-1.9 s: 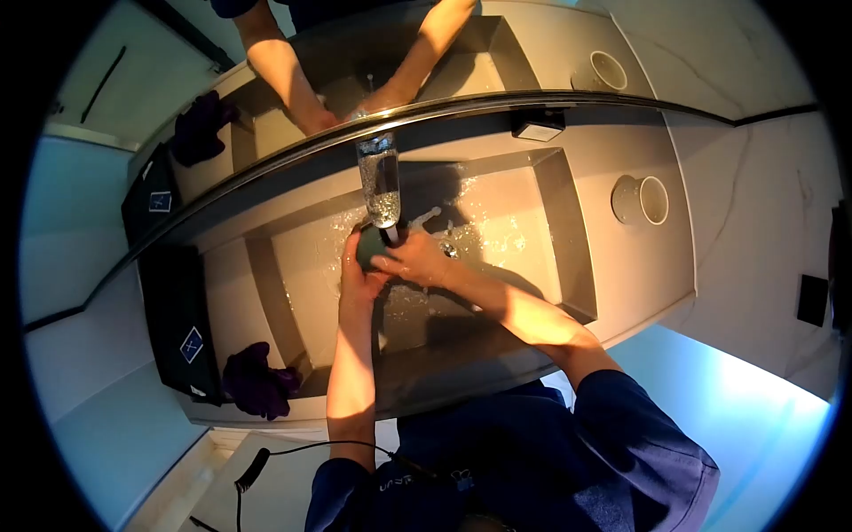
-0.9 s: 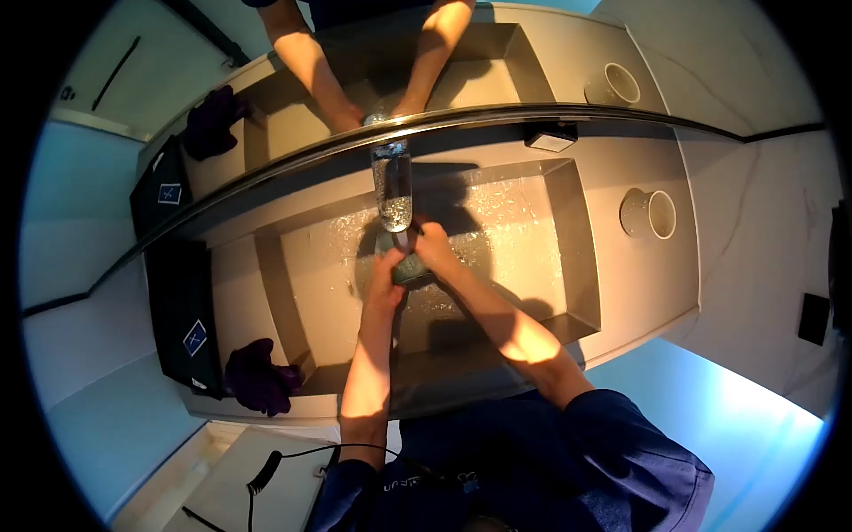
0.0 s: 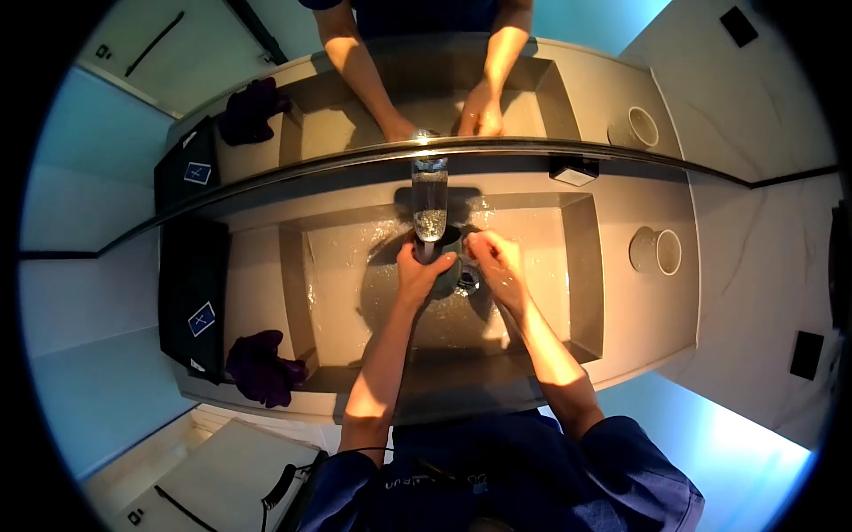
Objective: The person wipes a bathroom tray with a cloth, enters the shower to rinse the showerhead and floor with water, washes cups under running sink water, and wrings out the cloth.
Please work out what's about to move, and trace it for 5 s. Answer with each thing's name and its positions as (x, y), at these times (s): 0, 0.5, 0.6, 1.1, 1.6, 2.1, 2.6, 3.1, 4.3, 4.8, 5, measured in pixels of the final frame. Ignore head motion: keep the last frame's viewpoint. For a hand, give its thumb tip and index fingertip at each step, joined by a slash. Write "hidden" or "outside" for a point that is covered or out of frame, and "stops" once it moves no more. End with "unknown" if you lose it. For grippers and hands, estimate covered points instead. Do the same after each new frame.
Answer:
dark green cup: (441, 259) (456, 294) (461, 301) (567, 250) (634, 220) stops
purple cloth: (265, 368) (265, 368) (265, 368) (265, 368) (265, 368) (265, 368) (332, 343) (611, 374) (686, 357) (718, 398) (731, 391)
left hand: (449, 254)/(435, 241) (429, 276)/(471, 280) (436, 279)/(480, 284) (586, 251)/(572, 228) (642, 234)/(625, 200) (351, 336)/(324, 324) (263, 370)/(278, 350) (565, 340)/(585, 344) (662, 285)/(661, 283) (649, 443)/(677, 379) (674, 420)/(712, 335)
right hand: (469, 239)/(466, 246) (461, 196)/(447, 167) (464, 216)/(445, 190) (509, 342)/(509, 327) (530, 335)/(535, 320) (494, 326)/(485, 298) (369, 349)/(353, 308) (683, 364)/(673, 339) (727, 404)/(742, 371) (755, 476)/(788, 418) (769, 408)/(778, 370)

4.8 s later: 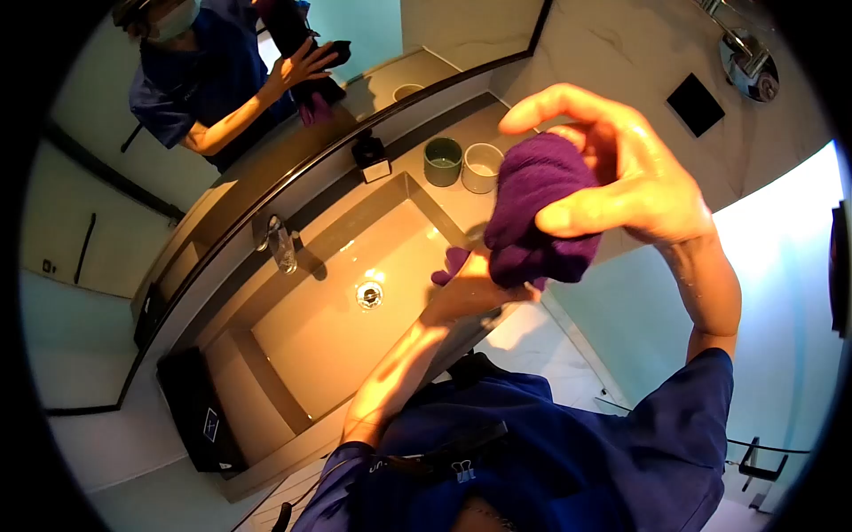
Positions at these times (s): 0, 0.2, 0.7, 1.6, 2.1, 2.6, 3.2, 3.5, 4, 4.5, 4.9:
purple cloth: (539, 213) (520, 194) (450, 298) (369, 299) (349, 305) (347, 313) (325, 299) (335, 328) (359, 325) (365, 323) (372, 297)
left hand: (524, 304)/(516, 236) (486, 261)/(452, 177) (425, 346)/(432, 294) (364, 331)/(362, 318) (302, 244)/(313, 273) (332, 275)/(336, 296) (272, 287)/(289, 296) (331, 297)/(334, 318) (368, 308)/(368, 321) (364, 301)/(360, 307) (359, 304)/(340, 288)
right hand: (556, 214)/(524, 132) (601, 164)/(586, 132) (467, 260)/(452, 238) (373, 298)/(370, 274) (331, 373)/(315, 371) (335, 377)/(321, 374) (298, 294)/(313, 284) (330, 385)/(302, 381) (326, 392)/(311, 391) (351, 381)/(343, 377) (383, 283)/(380, 274)

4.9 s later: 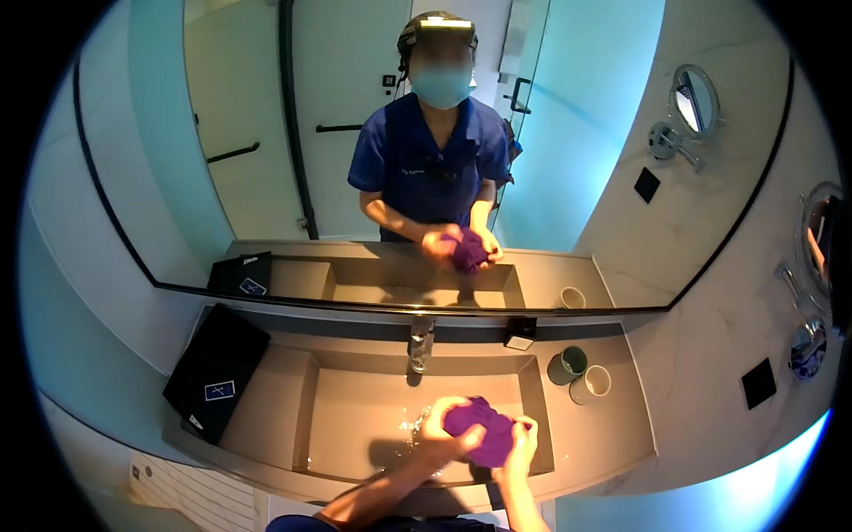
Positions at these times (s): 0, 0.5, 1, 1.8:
purple cloth: (481, 431) (563, 474) (533, 519) outside
left hand: (480, 431)/(472, 412) (564, 468)/(564, 447) outside/(588, 516) outside
right hand: (500, 427)/(501, 420) (603, 465)/(601, 450) (563, 511)/(597, 472) outside

